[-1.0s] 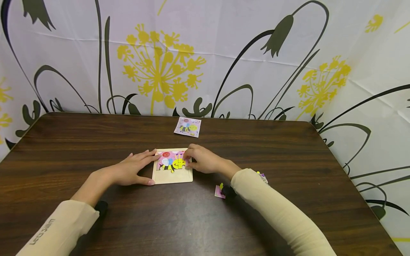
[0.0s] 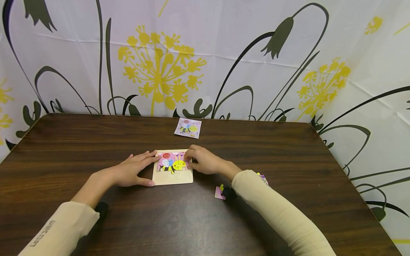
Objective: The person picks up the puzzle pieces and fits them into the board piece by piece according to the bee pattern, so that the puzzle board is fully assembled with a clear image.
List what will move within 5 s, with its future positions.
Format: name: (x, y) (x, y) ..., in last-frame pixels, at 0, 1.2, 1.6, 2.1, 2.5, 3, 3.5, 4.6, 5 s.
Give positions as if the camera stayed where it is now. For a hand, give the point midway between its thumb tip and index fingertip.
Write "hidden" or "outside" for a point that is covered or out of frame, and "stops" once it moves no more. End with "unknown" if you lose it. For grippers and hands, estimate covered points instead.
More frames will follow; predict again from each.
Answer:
right hand: (179, 164) (177, 165) (178, 165) (192, 167) (209, 178) (215, 192) (215, 193) (213, 189) (213, 190)

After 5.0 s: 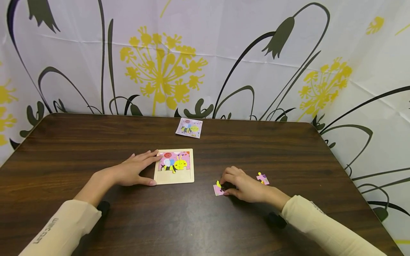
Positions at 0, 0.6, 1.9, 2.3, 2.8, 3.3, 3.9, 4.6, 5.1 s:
pink corner puzzle piece with bee tail: (219, 189) (216, 186) (194, 169) (182, 169) (170, 172) (164, 174) stops
right hand: (214, 189) (212, 187) (190, 170) (179, 169) (167, 171) (160, 173) (159, 174) stops

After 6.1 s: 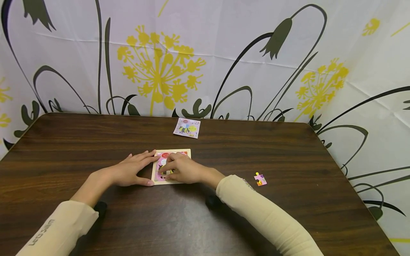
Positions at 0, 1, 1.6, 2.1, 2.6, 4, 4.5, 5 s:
pink edge puzzle piece with bee belly and legs: (241, 182) (241, 182) (241, 182) (238, 183) (238, 184) (238, 181) (229, 178) (215, 176)
right hand: (156, 175) (193, 172) (223, 178) (232, 182) (232, 183) (233, 181) (225, 178) (211, 175)

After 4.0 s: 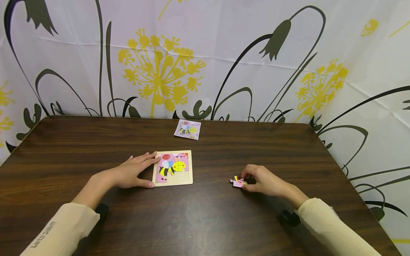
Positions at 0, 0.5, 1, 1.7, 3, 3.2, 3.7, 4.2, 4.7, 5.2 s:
pink edge puzzle piece with bee belly and legs: (238, 182) (229, 179) (216, 177) (190, 175) (173, 177) stops
right hand: (234, 182) (225, 179) (211, 176) (187, 174) (168, 176) (168, 176) (168, 175) (169, 176) (169, 176) (175, 174)

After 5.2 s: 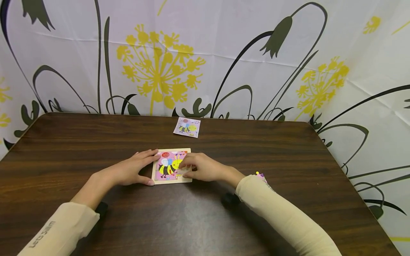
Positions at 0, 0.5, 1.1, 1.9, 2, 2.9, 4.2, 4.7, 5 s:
pink corner puzzle piece with yellow tab and orange patch: (261, 176) (261, 176) (261, 176) (260, 178) (260, 178) (259, 178) (251, 172) (237, 167) (225, 167)
right hand: (174, 172) (198, 169) (238, 170) (251, 179) (251, 178) (252, 178) (245, 173) (231, 168) (219, 168)

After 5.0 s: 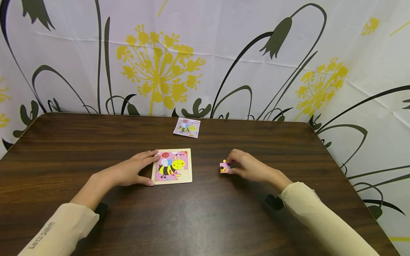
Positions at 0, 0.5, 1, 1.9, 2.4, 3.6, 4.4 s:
pink corner puzzle piece with yellow tab and orange patch: (225, 167) (200, 168) (184, 172) (182, 174) stops
right hand: (219, 168) (195, 169) (180, 172) (178, 172) stops

